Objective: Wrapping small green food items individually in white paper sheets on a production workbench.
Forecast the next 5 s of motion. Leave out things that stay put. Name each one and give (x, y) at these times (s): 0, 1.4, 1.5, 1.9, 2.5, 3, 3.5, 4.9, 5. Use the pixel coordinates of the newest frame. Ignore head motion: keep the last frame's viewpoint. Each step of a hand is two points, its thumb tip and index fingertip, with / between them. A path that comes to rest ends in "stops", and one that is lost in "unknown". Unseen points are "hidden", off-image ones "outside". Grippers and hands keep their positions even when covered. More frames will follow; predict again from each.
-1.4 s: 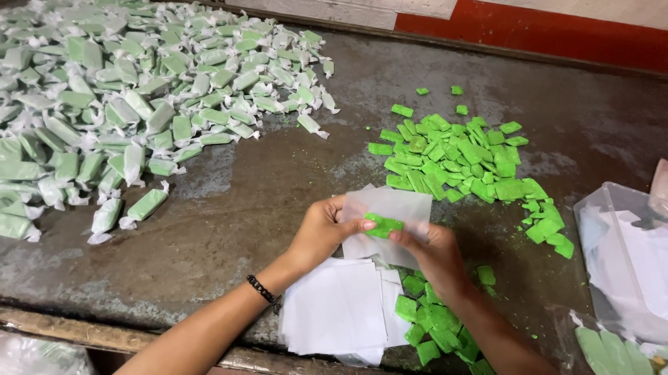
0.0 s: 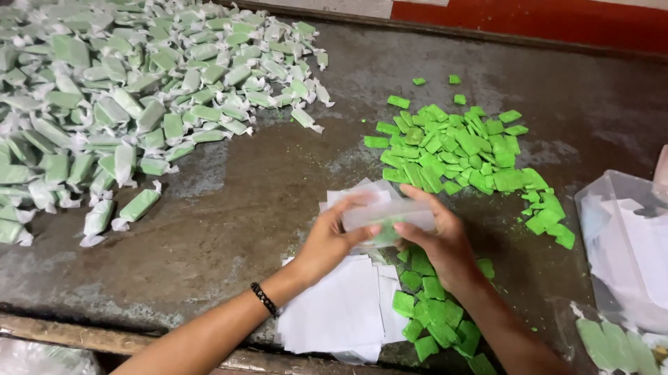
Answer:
green candy piece: (385, 232) (383, 219) (384, 220) (393, 217) hidden hidden hidden hidden hidden
green candy piece: hidden hidden hidden hidden hidden (442, 195) (430, 199) (383, 217) (385, 219)
white wrapping paper sheet: (360, 196) (360, 196) (360, 196) (360, 196) (360, 196) (356, 216) (369, 198) (385, 218) (387, 220)
white wrapping paper sheet: hidden hidden hidden hidden hidden hidden (352, 244) (310, 191) (310, 191)
left hand: (384, 231)/(377, 201) (366, 223)/(368, 212) (369, 227)/(368, 208) (374, 222)/(373, 221) (317, 173)/(301, 137) (331, 205)/(319, 185) (348, 197)/(346, 204) (369, 215)/(368, 208) (364, 207)/(360, 221)
right hand: (396, 227)/(407, 188) (409, 218)/(414, 218) (410, 218)/(413, 216) (424, 213)/(426, 217) (456, 190)/(453, 188) (439, 211)/(441, 194) (443, 203)/(443, 188) (390, 225)/(395, 221) (395, 222)/(400, 221)

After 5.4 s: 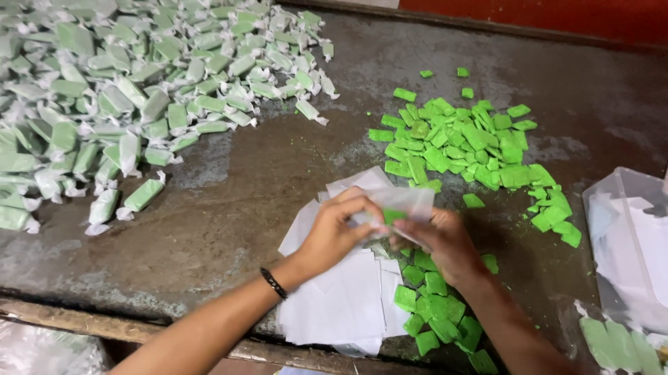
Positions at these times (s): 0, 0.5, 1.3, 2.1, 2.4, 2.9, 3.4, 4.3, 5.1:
green candy piece: (394, 217) (381, 225) (400, 219) (391, 232) (388, 221) (396, 211) (347, 94) hidden hidden
white wrapping paper sheet: (395, 209) (379, 210) (398, 208) (386, 226) (384, 221) (394, 211) (385, 95) hidden hidden
green candy piece: hidden hidden hidden (429, 187) (429, 187) (429, 187) (429, 187) (437, 186) (403, 201)
white wrapping paper sheet: (301, 227) (301, 227) (301, 227) (301, 227) (301, 227) (301, 227) (301, 227) (352, 185) (354, 185)
left hand: (388, 231)/(385, 224) (380, 221)/(371, 187) (378, 214)/(371, 202) (384, 228)/(387, 223) (377, 224)/(378, 218) (378, 215)/(379, 221) (329, 163)/(320, 136) (345, 186)/(343, 190) (347, 190)/(347, 195)
right hand: (393, 224)/(393, 222) (391, 225)/(411, 180) (411, 219)/(422, 175) (397, 221)/(391, 215) (393, 228)/(397, 223) (426, 203)/(431, 210) (449, 185)/(446, 190) (457, 191)/(453, 180) (420, 204)/(408, 193)

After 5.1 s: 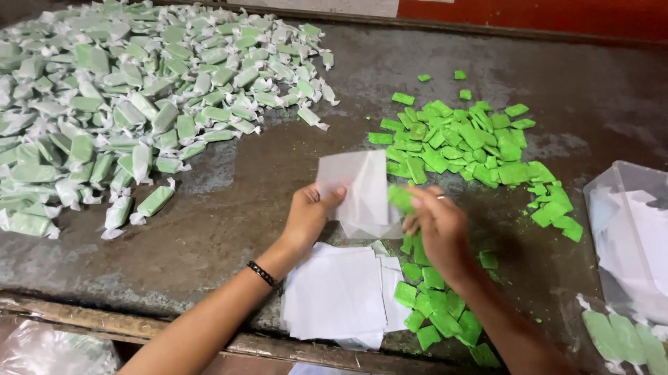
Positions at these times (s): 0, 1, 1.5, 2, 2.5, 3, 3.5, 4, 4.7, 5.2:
green candy piece: (401, 199) (392, 208) (379, 219) (390, 210) (380, 222) (393, 224) (394, 218) (404, 238) hidden hidden
white wrapping paper sheet: (353, 185) (386, 201) (384, 219) (393, 210) (383, 214) (393, 223) (394, 219) (404, 239) hidden hidden
green candy piece: hidden hidden hidden hidden hidden hidden hidden hidden (432, 175) (390, 215)
white wrapping paper sheet: (371, 225) (371, 225) (371, 225) (371, 225) (371, 225) (371, 225) (371, 225) (371, 225) (367, 194) (387, 221)
left hand: (346, 191)/(346, 195) (350, 189)/(348, 201) (375, 220)/(367, 182) (367, 235)/(374, 185) (376, 211)/(360, 188) (382, 231)/(391, 211) (384, 233)/(386, 209) (393, 254)/(383, 242) (347, 178)/(345, 175) (381, 193)/(380, 185)
right hand: (416, 201)/(404, 191) (401, 214)/(404, 209) (389, 228)/(396, 223) (403, 213)/(404, 213) (386, 223)/(406, 181) (410, 223)/(407, 214) (416, 210)/(416, 209) (413, 224)/(420, 216) (441, 187)/(438, 171) (405, 213)/(403, 203)

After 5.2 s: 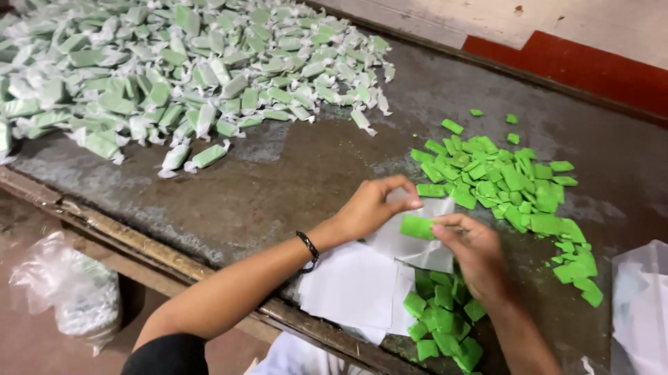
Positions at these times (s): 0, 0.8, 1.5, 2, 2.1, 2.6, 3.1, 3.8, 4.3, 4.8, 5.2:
green candy piece: (419, 227) (425, 225) (440, 220) (440, 218) (441, 218) (444, 221) (424, 225) (427, 231) (438, 226) (441, 248) hidden
white wrapping paper sheet: (414, 231) (421, 224) (445, 221) (438, 223) (437, 220) (438, 220) (418, 222) (421, 227) (427, 222) (435, 240) hidden
white wrapping paper sheet: hidden hidden hidden hidden hidden hidden (346, 199) (346, 199) (346, 199) (346, 199) (397, 209)
left hand: (417, 204)/(418, 197) (408, 220)/(410, 203) (405, 189)/(415, 191) (413, 212)/(415, 184) (419, 210)/(407, 213) (399, 211)/(413, 197) (418, 219)/(409, 218) (420, 242)/(429, 225) (419, 229)/(424, 218) (427, 269)/(422, 254) (386, 202)/(372, 179)
right hand: (434, 228)/(433, 219) (446, 233)/(444, 227) (450, 231)/(445, 226) (450, 230)/(446, 223) (452, 229)/(448, 223) (456, 230)/(459, 217) (447, 230)/(446, 224) (446, 235)/(448, 227) (464, 226)/(458, 223) (446, 241)/(451, 237) (562, 276)/(590, 264)

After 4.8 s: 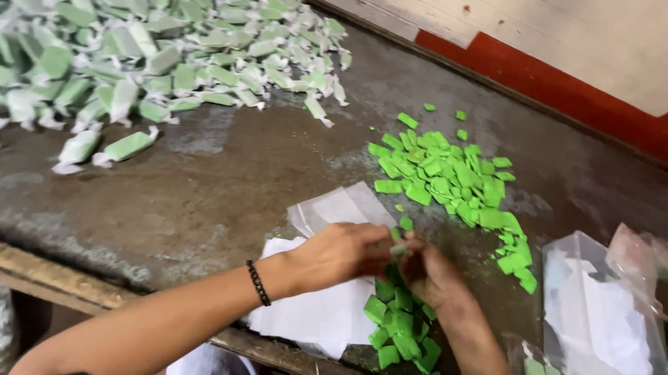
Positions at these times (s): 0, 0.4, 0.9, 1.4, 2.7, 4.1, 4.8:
green candy piece: hidden (511, 258) (467, 203) (378, 234) (392, 226) (393, 245) (403, 219)
white wrapping paper sheet: (339, 210) (354, 211) (373, 197) (363, 228) (395, 222) (396, 245) (402, 220)
left hand: (388, 279)/(383, 261) (342, 200)/(326, 175) (346, 200)/(342, 176) (357, 206)/(353, 199) (382, 220)/(383, 205) (390, 234)/(389, 232) (384, 214)/(379, 230)
right hand: (402, 240)/(406, 236) (501, 266)/(523, 254) (479, 220)/(478, 208) (389, 244)/(392, 234) (401, 231)/(408, 224) (405, 238)/(405, 236) (434, 227)/(435, 226)

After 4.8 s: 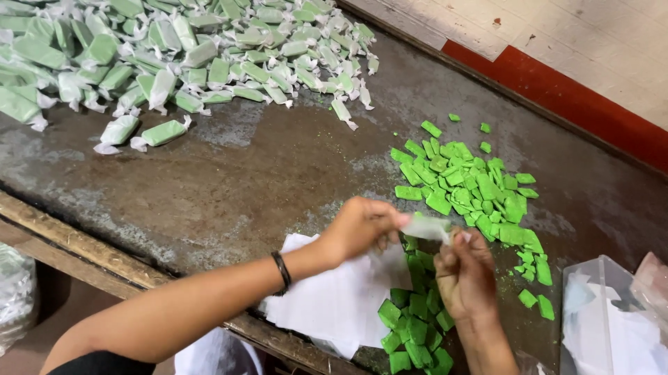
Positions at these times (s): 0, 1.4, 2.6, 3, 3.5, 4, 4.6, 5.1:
green candy piece: hidden hidden (410, 237) (424, 231) (440, 229) (421, 237) (410, 234) (420, 230)
white wrapping paper sheet: hidden (376, 217) (403, 235) (416, 235) (426, 229) (415, 230) (413, 236) (419, 230)
left hand: (408, 220)/(402, 236) (374, 212)/(359, 195) (401, 234)/(400, 228) (403, 207)/(358, 224) (384, 180)/(367, 222) (404, 245)/(410, 196) (407, 223)/(410, 227) (374, 186)/(387, 182)
right hand: (456, 238)/(457, 237) (483, 232)/(489, 230) (410, 251)/(413, 230) (431, 244)/(432, 230) (447, 240)/(447, 227) (422, 250)/(429, 231) (419, 249)/(425, 239) (434, 245)/(434, 238)

